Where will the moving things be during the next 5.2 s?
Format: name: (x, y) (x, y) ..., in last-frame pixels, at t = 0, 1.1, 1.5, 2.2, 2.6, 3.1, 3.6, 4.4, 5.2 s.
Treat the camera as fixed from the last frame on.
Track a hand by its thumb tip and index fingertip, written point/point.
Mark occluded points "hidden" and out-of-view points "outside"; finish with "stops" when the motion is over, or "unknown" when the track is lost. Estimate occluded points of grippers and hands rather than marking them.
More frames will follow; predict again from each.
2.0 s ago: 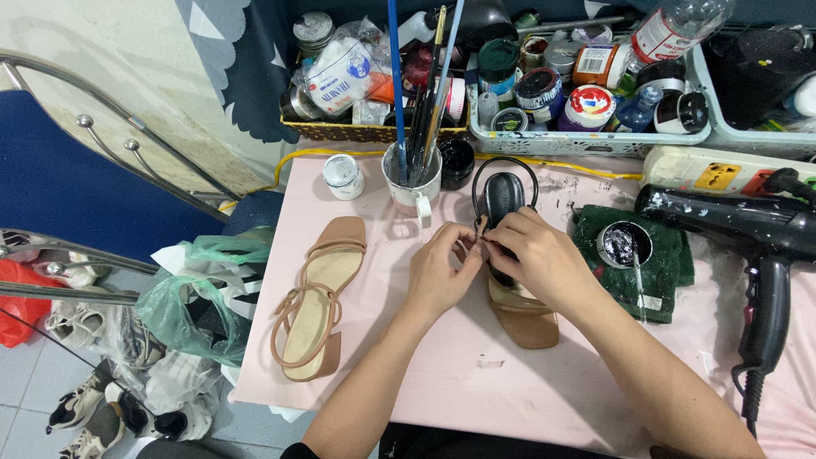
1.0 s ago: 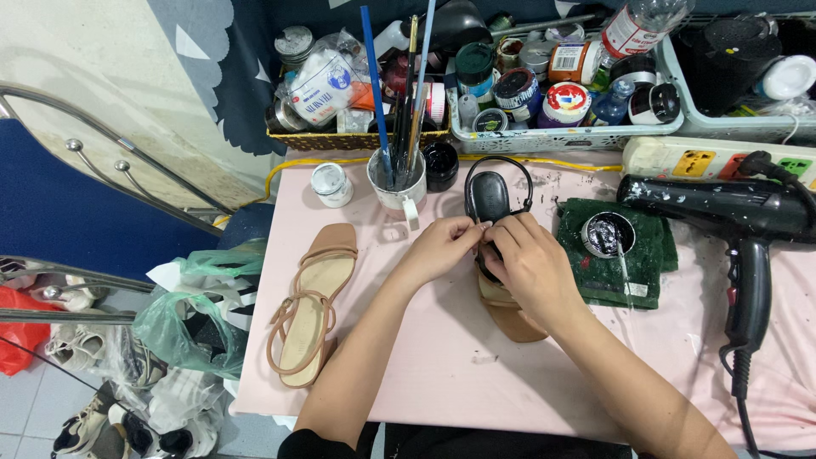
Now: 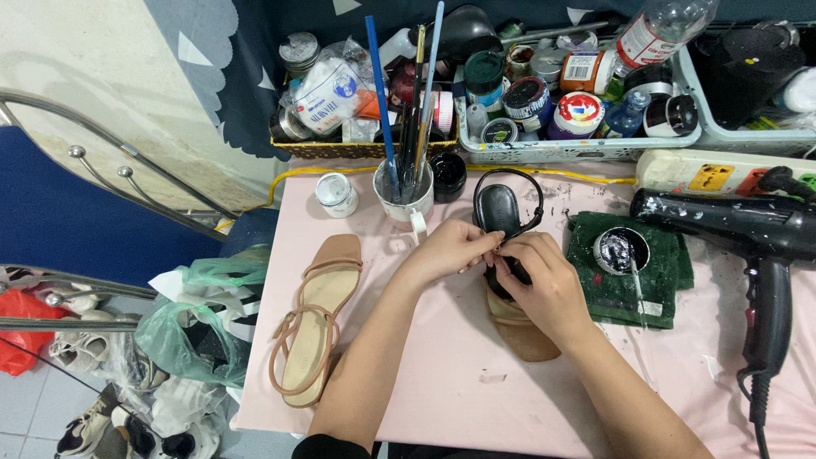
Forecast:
left hand: (502, 236)/(488, 262) (481, 233)/(478, 239) (484, 232)/(483, 241) (484, 238)/(483, 246) (486, 239)/(487, 247) (486, 239)/(487, 245) (491, 241)/(492, 245) (494, 240)/(477, 233) (499, 252)/(493, 263)
right hand: (498, 262)/(505, 251) (500, 253)/(501, 242) (492, 257)/(494, 245) (492, 255)/(497, 244) (493, 254)/(497, 244) (495, 255)/(499, 247) (495, 257)/(500, 248) (505, 256)/(509, 259) (508, 279)/(501, 265)

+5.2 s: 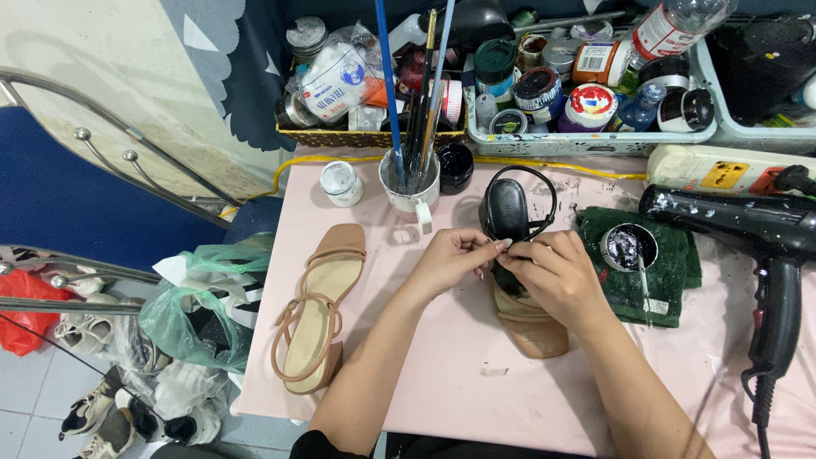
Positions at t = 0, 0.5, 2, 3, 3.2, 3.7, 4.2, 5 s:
left hand: (503, 244)/(497, 256) (499, 248)/(503, 263) (508, 260)/(510, 227) (510, 257)/(517, 222) (508, 258)/(515, 227) (491, 266)/(506, 232) (490, 272)/(504, 237) (502, 264)/(497, 242)
right hand: (511, 272)/(506, 258) (512, 265)/(508, 250) (517, 244)/(518, 241) (518, 250)/(525, 243) (515, 252)/(523, 244) (502, 265)/(510, 257) (504, 270)/(509, 259) (508, 267)/(515, 255)

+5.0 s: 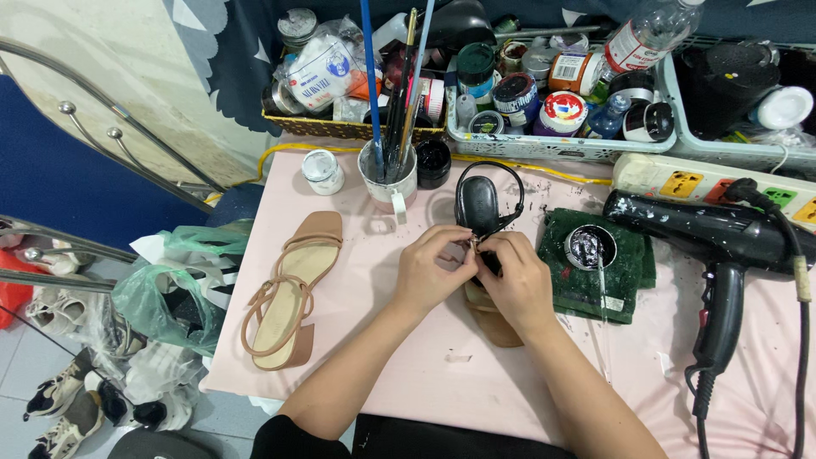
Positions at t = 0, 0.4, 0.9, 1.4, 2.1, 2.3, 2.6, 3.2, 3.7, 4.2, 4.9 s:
left hand: (472, 255)/(468, 233) (472, 252)/(467, 236) (463, 250)/(462, 236) (463, 240)/(458, 236) (471, 250)/(466, 250) (468, 248)/(462, 254) (461, 236)/(462, 248) (449, 229)/(451, 241) (461, 250)/(472, 229) (457, 250)/(459, 234) (448, 231)/(451, 220)
right hand: (477, 258)/(484, 246) (483, 262)/(477, 248) (476, 255)/(480, 247) (476, 255)/(484, 242) (478, 259)/(478, 262) (473, 259)/(475, 265) (472, 265)/(472, 270) (493, 241)/(483, 239) (493, 239)/(486, 240) (499, 239)/(488, 236) (513, 240)/(475, 241)

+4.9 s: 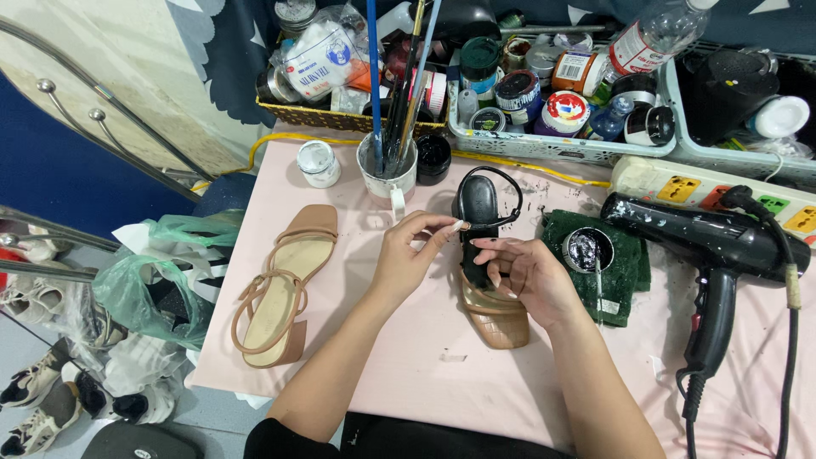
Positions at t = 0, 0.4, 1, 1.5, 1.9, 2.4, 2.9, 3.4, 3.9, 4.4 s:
left hand: (451, 232)/(454, 221) (452, 232)/(456, 222) (456, 237)/(457, 227) (453, 254)/(453, 223) (447, 250)/(444, 218) (447, 246)/(441, 221) (449, 247)/(442, 223) (446, 243)/(441, 223) (442, 239)/(437, 221) (446, 246)/(441, 231)
right hand: (516, 243)/(477, 242) (509, 255)/(480, 247) (521, 272)/(501, 252) (481, 282)/(476, 227) (483, 275)/(475, 221) (481, 274)/(474, 218) (477, 277)/(475, 221) (476, 278)/(475, 222) (538, 274)/(545, 220) (538, 338)/(521, 287)

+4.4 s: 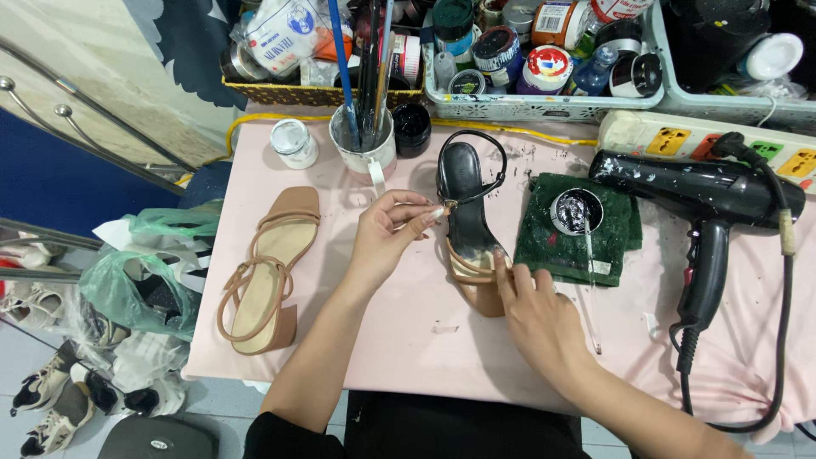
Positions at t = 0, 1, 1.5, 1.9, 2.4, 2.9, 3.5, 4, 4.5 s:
black hair dryer: (704, 194) (704, 194) (704, 194) (704, 194) (704, 194) (709, 191) (791, 210) (648, 216) (642, 231)
left hand: (428, 217)/(424, 202) (514, 285)/(517, 268) (444, 248)/(443, 229) (413, 240)/(418, 223) (445, 240)/(446, 230) (444, 235)/(446, 228) (427, 229)/(433, 227) (425, 229)/(432, 232) (427, 230)/(432, 235)
right hand: (527, 303)/(508, 254) (613, 256)/(637, 261) (608, 251)/(619, 267) (606, 256)/(622, 271) (626, 250)/(642, 273) (701, 263)/(703, 260) (762, 317)/(737, 295) (637, 275)/(664, 262) (622, 270)/(657, 251)

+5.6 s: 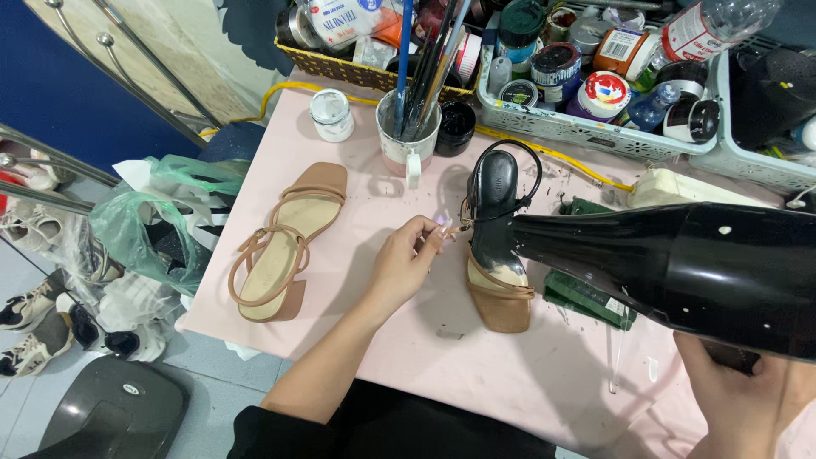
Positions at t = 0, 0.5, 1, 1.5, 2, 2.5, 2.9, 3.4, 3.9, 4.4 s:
black hair dryer: (708, 274) (675, 292) (675, 292) (694, 286) (701, 294) (659, 292) (714, 285) (701, 289) (670, 285) (635, 279)
left hand: (442, 232)/(440, 240) (446, 234)/(440, 241) (446, 234)/(439, 241) (442, 231)/(439, 236) (447, 199)/(443, 205) (446, 200)/(441, 202) (446, 209)/(442, 208) (449, 225)/(449, 229) (454, 227)/(451, 238) (451, 228)/(441, 235)
right hand: (684, 325)/(714, 320) (647, 322)/(729, 301) (643, 325)/(726, 300) (687, 335)/(718, 316) (676, 334)/(754, 305) (659, 323)/(727, 300) (686, 327)/(728, 311) (668, 320)/(753, 301) (656, 313)/(732, 289) (634, 303)/(683, 286)

